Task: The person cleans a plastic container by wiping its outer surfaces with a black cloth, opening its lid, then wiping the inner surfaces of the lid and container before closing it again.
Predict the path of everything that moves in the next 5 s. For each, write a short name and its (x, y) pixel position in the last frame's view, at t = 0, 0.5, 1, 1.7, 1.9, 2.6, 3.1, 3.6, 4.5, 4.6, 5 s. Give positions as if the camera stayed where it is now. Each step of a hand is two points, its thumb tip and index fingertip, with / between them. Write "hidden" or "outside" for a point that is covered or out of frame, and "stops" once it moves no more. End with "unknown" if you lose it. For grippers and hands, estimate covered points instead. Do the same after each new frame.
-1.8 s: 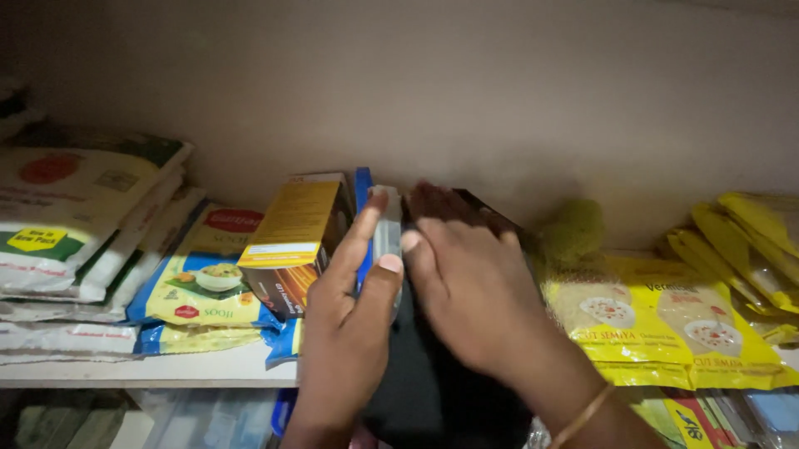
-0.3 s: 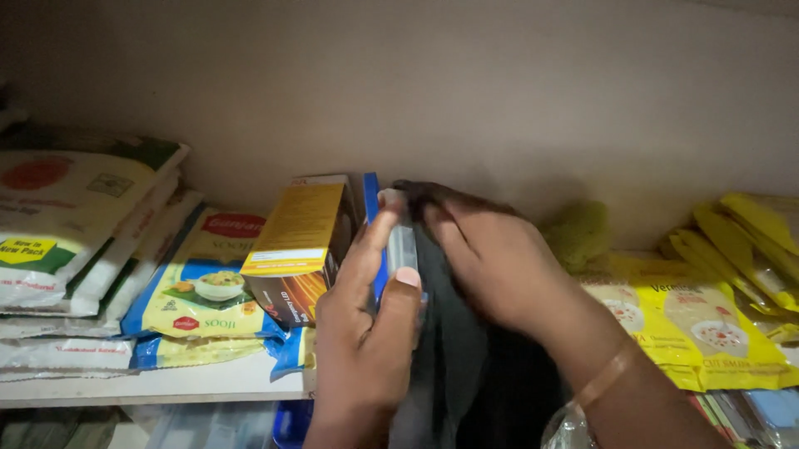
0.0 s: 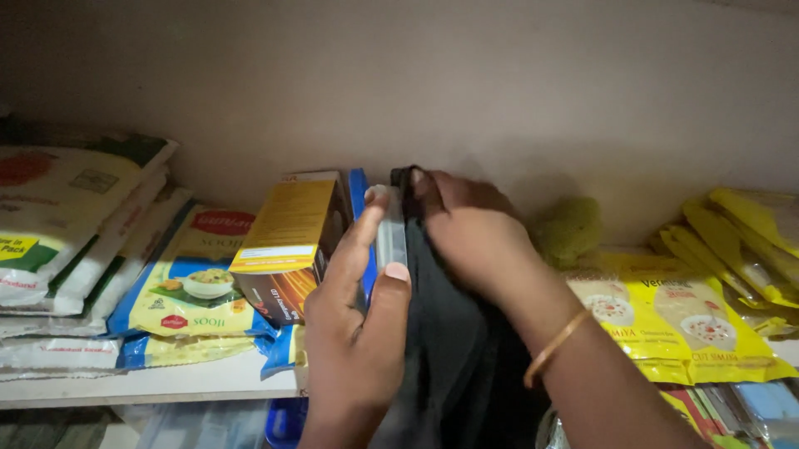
clear plastic container with blue handle and colorful contents: (393, 247) (391, 244) (395, 250) (420, 272) (413, 268) (422, 275) (434, 265) (438, 253) (427, 257) (413, 257) (439, 256)
black cloth: (464, 331) (474, 287) (475, 327) (495, 341) (493, 339) (502, 345) (510, 338) (526, 345) (519, 329) (493, 333) (532, 331)
left hand: (393, 269)/(375, 202) (391, 269)/(374, 202) (392, 269)/(370, 198) (392, 267)/(369, 199) (390, 268)/(371, 199) (394, 273)/(355, 203) (389, 360)/(365, 294) (384, 294)/(373, 251) (410, 270)/(377, 209) (413, 269)/(377, 207) (408, 276)/(372, 224)
right hand: (418, 181)/(424, 204) (431, 301)/(428, 237) (418, 174)/(417, 191) (502, 256)/(502, 240) (465, 211)/(453, 186) (529, 284)/(529, 248) (543, 319)/(543, 291) (553, 309)/(552, 304) (487, 222)/(497, 199) (430, 214)/(439, 197) (493, 193)/(505, 194)

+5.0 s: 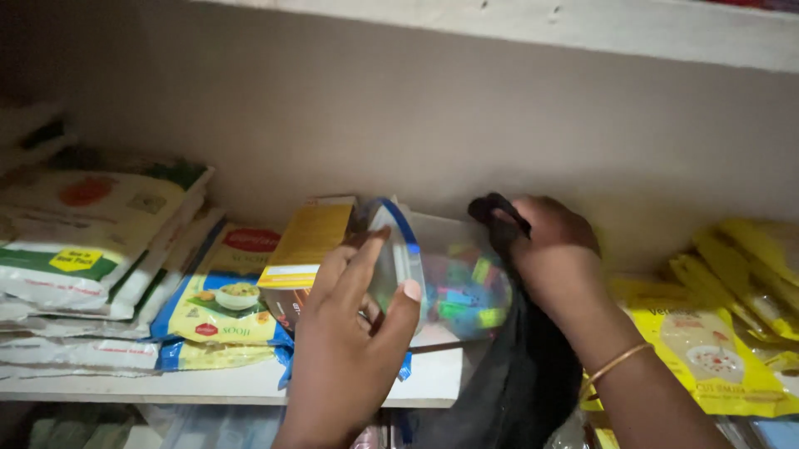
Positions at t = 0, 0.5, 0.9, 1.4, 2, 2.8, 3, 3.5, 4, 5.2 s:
clear plastic container with blue handle and colorful contents: (439, 274) (419, 301) (429, 303) (409, 322) (391, 351) (408, 348) (405, 352) (408, 347) (396, 347) (399, 337)
black cloth: (531, 349) (486, 352) (501, 364) (463, 365) (500, 379) (503, 363) (506, 356) (473, 352) (544, 355) (478, 394)
left hand: (410, 291)/(380, 242) (407, 239)/(412, 187) (412, 231)/(422, 193) (408, 241)/(414, 184) (400, 237)/(401, 196) (398, 228)/(394, 201) (398, 225)/(394, 203) (402, 225)/(395, 196) (399, 226)/(401, 205) (395, 227)/(396, 204)
right hand: (495, 217)/(508, 217) (436, 261)/(452, 257) (487, 293)/(506, 288) (406, 193)/(418, 197) (442, 322)/(447, 280) (455, 343)/(453, 304) (455, 338)/(450, 297) (412, 206)/(410, 218) (448, 339)/(457, 278) (439, 290)/(444, 275)

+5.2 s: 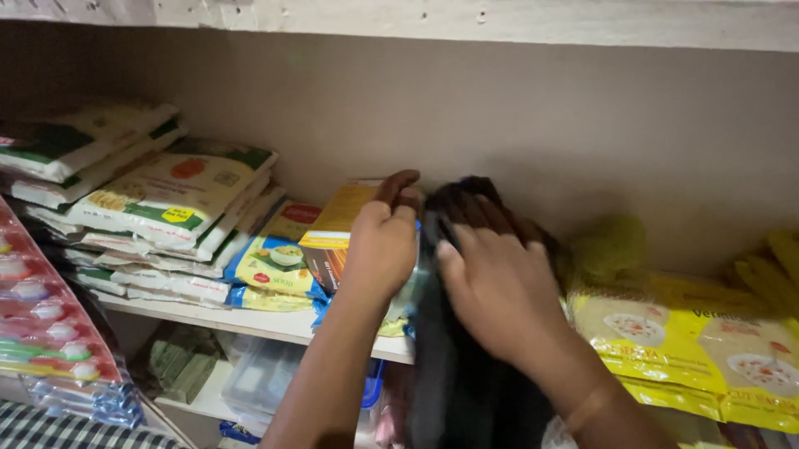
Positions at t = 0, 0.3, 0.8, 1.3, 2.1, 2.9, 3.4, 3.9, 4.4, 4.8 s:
clear plastic container with blue handle and colorful contents: (409, 287) (436, 263) (408, 287) (433, 267) (423, 273) (412, 284) (438, 265) (458, 267) stops
black cloth: (474, 343) (502, 342) (478, 339) (509, 342) (492, 340) (513, 315) (506, 330) (518, 338) (523, 335) (510, 341)
left hand: (408, 193)/(415, 175) (408, 194)/(414, 179) (407, 204)/(405, 217) (406, 191)/(416, 178) (409, 194)/(417, 181) (410, 197)/(419, 181) (423, 190)/(420, 180) stops
right hand: (443, 248)/(457, 241) (506, 253)/(515, 260) (441, 209)/(450, 226) (492, 230)/(499, 188) (460, 235)/(473, 253) (433, 278)/(441, 226) (496, 221)/(504, 248) (548, 285)/(524, 272) (546, 249)/(519, 263) (524, 294)/(511, 278)

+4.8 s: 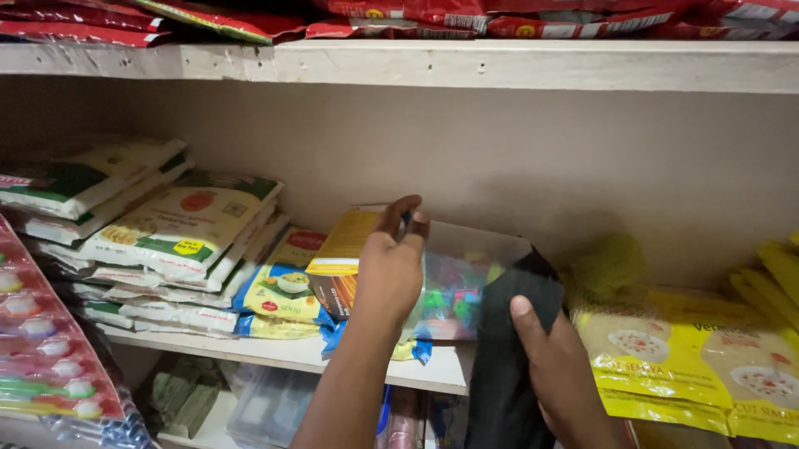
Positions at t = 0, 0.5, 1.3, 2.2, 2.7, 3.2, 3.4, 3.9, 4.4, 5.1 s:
clear plastic container with blue handle and colorful contents: (452, 282) (464, 281) (458, 278) (464, 279) (465, 276) (464, 273) (465, 273) (460, 271) (459, 266) (454, 265)
black cloth: (509, 349) (543, 347) (530, 372) (538, 380) (527, 392) (531, 378) stops
left hand: (420, 213)/(421, 201) (421, 212)/(422, 204) (408, 218)/(412, 196) (412, 216)/(414, 199) (417, 221)/(417, 197) (416, 220)/(419, 193) (420, 208)/(417, 197) (415, 221)/(418, 195) (410, 213)/(407, 205) (419, 205)/(384, 188)
right hand: (521, 303)/(508, 289) (557, 304)/(557, 305) (558, 284)/(544, 279) (563, 287)/(550, 280) (516, 275)/(515, 296) (534, 306)/(522, 292) (533, 312)/(521, 294) (536, 308)/(533, 285) (518, 262)/(509, 249) (519, 291)/(513, 275)

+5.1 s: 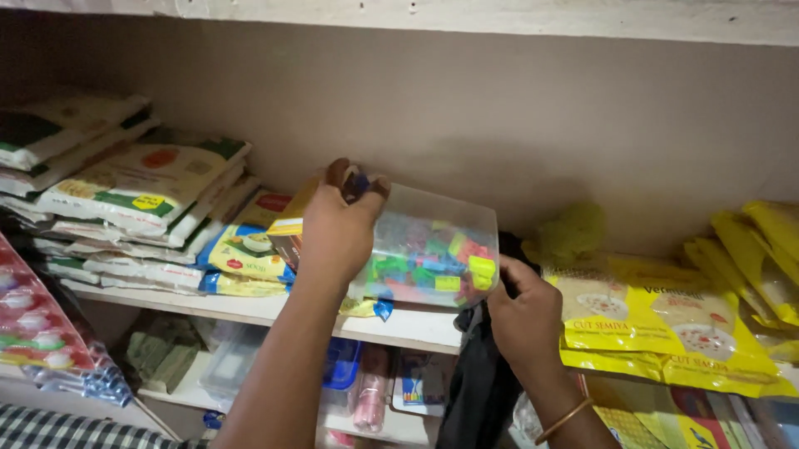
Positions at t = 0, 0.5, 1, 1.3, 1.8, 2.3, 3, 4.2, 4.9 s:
clear plastic container with blue handle and colorful contents: (421, 246) (429, 242) (439, 229) (435, 239) (420, 230) (411, 227) (423, 243) (430, 263) (417, 257)
black cloth: (484, 362) (484, 362) (484, 362) (484, 362) (477, 354) (473, 358) (476, 361) (484, 245) (473, 248)
left hand: (384, 183)/(352, 165) (392, 189)/(370, 191) (388, 181)/(384, 201) (401, 199)/(408, 168) (420, 187)/(406, 171) (404, 183)/(396, 166) (425, 183)/(419, 190) (443, 186)/(453, 190) (421, 347)/(391, 200)
right hand: (485, 273)/(481, 257) (517, 258)/(485, 248) (507, 256)/(497, 241) (513, 264)/(502, 240) (471, 281)/(488, 258) (472, 283)/(489, 258) (476, 291)/(494, 267) (487, 279)/(505, 239) (450, 291)/(466, 247)

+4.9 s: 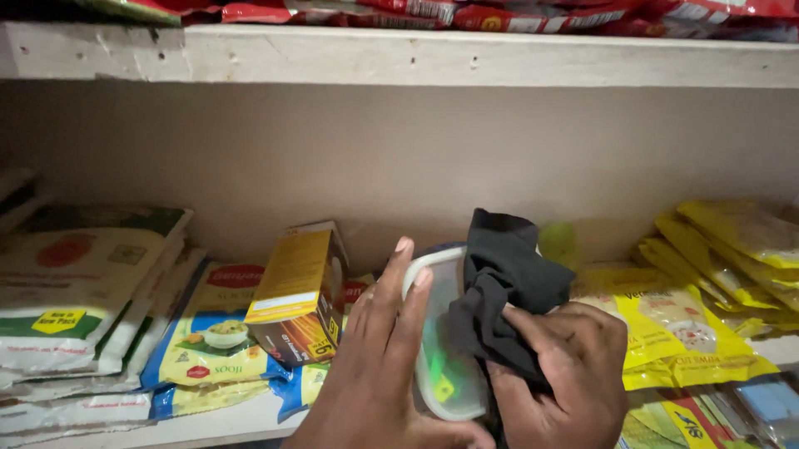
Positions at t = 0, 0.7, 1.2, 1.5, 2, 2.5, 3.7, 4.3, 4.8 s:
clear plastic container with blue handle and colorful contents: (462, 334) (458, 326) (468, 318) (484, 326) (486, 322) (457, 329) (467, 336) (460, 345) (455, 342)
black cloth: (506, 306) (501, 312) (498, 339) (503, 355) (472, 362) (493, 361) (438, 367) (470, 387) (483, 357)
left hand: (488, 445)/(420, 271) (482, 436)/(395, 249) (465, 409)/(399, 244) (479, 422)/(402, 245) (464, 412)/(406, 257) (458, 416)/(385, 259) (446, 417)/(399, 287) (451, 441)/(396, 286) (441, 431)/(402, 293)
right hand: (489, 359)/(508, 310) (491, 364)/(506, 316) (489, 396)/(497, 335) (477, 410)/(479, 352) (457, 411)/(463, 362) (498, 416)/(496, 346) (456, 417)/(446, 365) outside/(447, 380) (511, 424)/(453, 347)

